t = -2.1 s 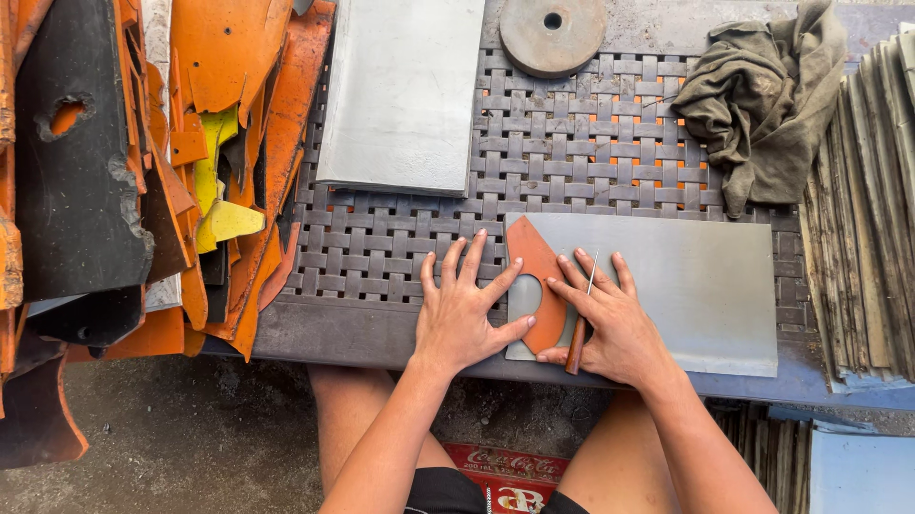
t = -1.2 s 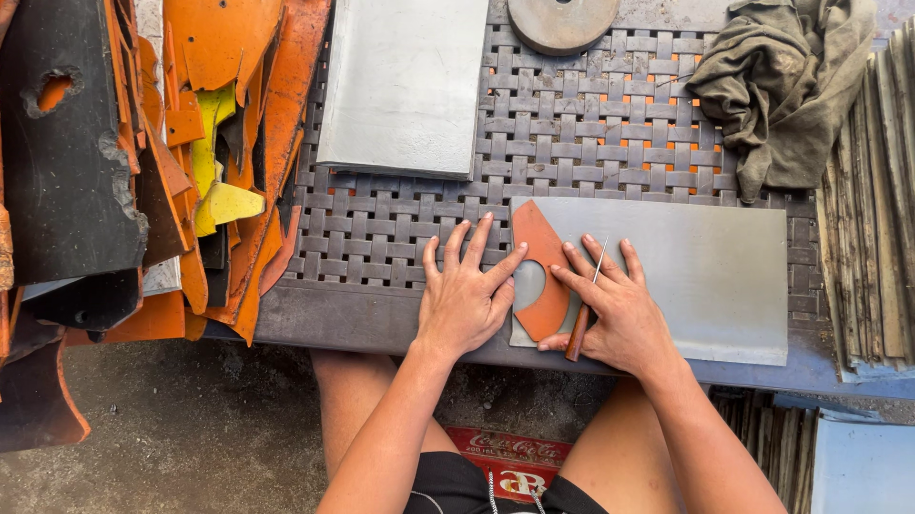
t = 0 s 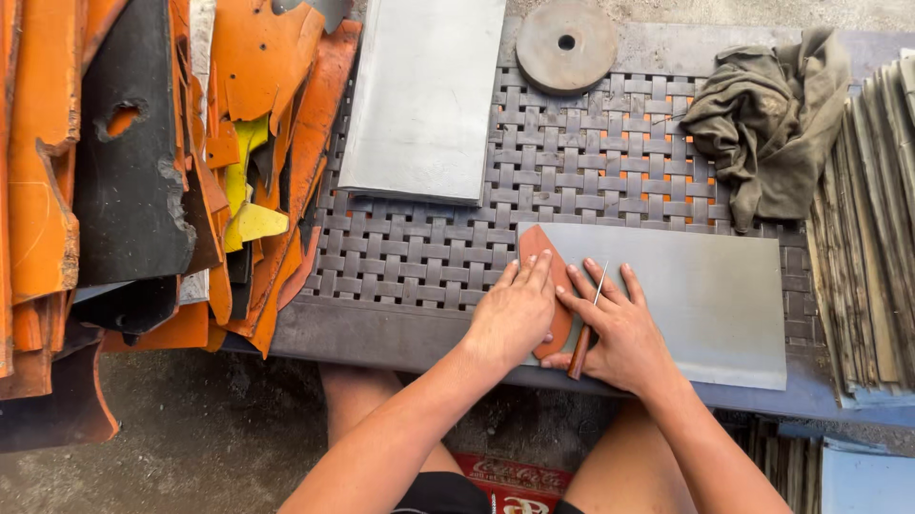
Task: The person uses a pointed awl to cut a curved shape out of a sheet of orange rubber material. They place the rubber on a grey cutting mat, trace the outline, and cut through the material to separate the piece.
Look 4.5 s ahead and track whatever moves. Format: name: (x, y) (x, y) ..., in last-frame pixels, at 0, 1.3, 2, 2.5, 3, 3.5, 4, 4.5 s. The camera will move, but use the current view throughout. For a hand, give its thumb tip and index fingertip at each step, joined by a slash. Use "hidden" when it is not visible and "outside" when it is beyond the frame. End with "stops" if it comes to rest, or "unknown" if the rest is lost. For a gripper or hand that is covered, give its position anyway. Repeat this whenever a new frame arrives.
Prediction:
curved orange template: (552, 283) (555, 285) (560, 282) (561, 282) (563, 279) (554, 255) (535, 237) (536, 307)
wooden-handled awl: (586, 333) (618, 276) (618, 390) (623, 372) (570, 412) (548, 405) (783, 443) (534, 267)
left hand: (546, 338)/(549, 266) (539, 324)/(538, 274) (531, 313)/(536, 290) (530, 310)/(528, 303) (545, 339)/(543, 289) (547, 303)/(549, 292) (560, 307)/(561, 280) (575, 320)/(573, 294)
right hand: (545, 365)/(559, 286) (585, 260)/(588, 277) (583, 358)/(570, 370) (582, 343)/(571, 364) (546, 377)/(543, 364) (521, 371)/(530, 364) (717, 367)/(698, 354) (519, 278)/(533, 279)

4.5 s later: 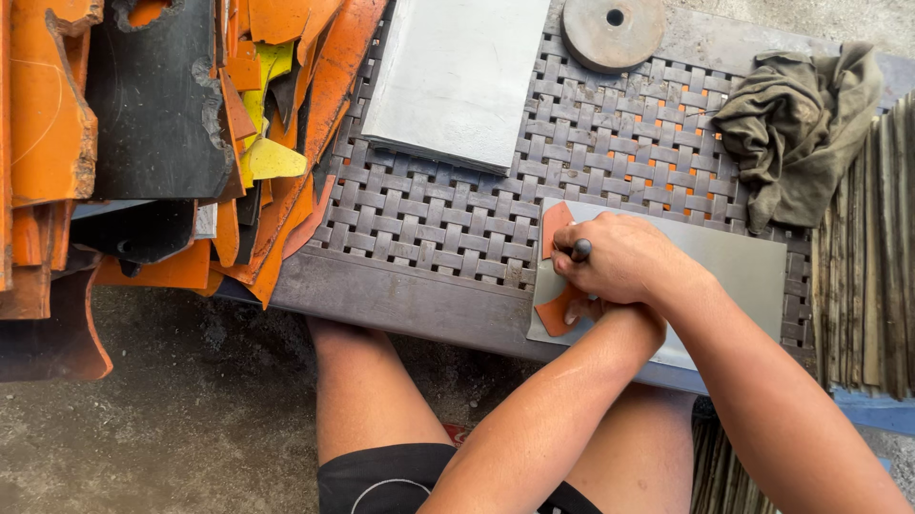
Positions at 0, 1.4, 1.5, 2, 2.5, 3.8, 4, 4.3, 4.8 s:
curved orange template: (558, 293) (569, 297) (571, 291) (578, 288) (583, 284) (585, 293) (610, 289) (637, 286) (643, 283)
wooden-handled awl: (575, 251) (575, 220) (573, 211) (557, 197) (639, 143) (716, 303) (708, 308) (683, 334) (678, 339)
left hand: (599, 309)/(596, 283) (582, 306)/(592, 275) (582, 306)/(591, 273) (575, 304)/(588, 268) (569, 302)/(575, 269) (569, 346)/(568, 277) (632, 326)/(599, 250) (614, 287)/(612, 238) (619, 296)/(625, 244)
right hand: (559, 260)/(570, 264) (539, 229)/(564, 231) (539, 221)/(569, 226) (535, 211)/(558, 217) (607, 137)/(622, 156) (692, 275)/(694, 272) (679, 285)/(684, 278) (634, 340)/(665, 292) (623, 354)/(652, 306)

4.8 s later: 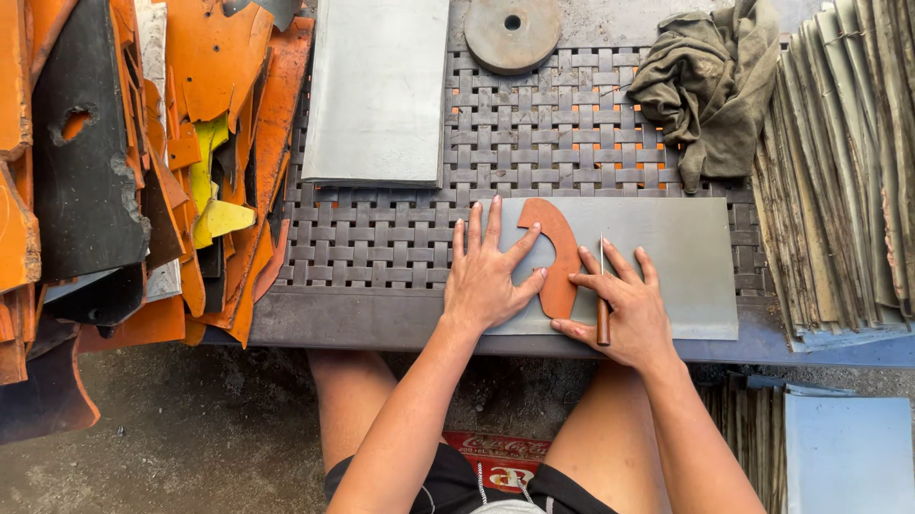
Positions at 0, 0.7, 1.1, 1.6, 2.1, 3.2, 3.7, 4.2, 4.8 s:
curved orange template: (560, 257) (560, 258) (560, 259) (561, 259) (559, 255) (557, 237) (561, 245) (558, 249) (562, 269)
wooden-handled awl: (603, 303) (601, 304) (601, 305) (602, 305) (601, 302) (566, 140) (609, 180) (601, 342) (612, 360)
left hand: (543, 273)/(538, 225) (542, 277)/(537, 226) (542, 287)/(537, 226) (542, 289)/(536, 227) (545, 292)/(531, 228) (544, 273)/(544, 242) (546, 268)/(546, 243) (546, 268)/(543, 242) (544, 271)/(547, 252)
right hand: (556, 327)/(574, 277) (554, 329)/(573, 280) (554, 328)/(573, 281) (555, 328)/(574, 283) (558, 327)/(574, 283) (534, 139)/(540, 174) (576, 168)/(570, 197) (580, 299)/(579, 320) (596, 323)/(581, 322)

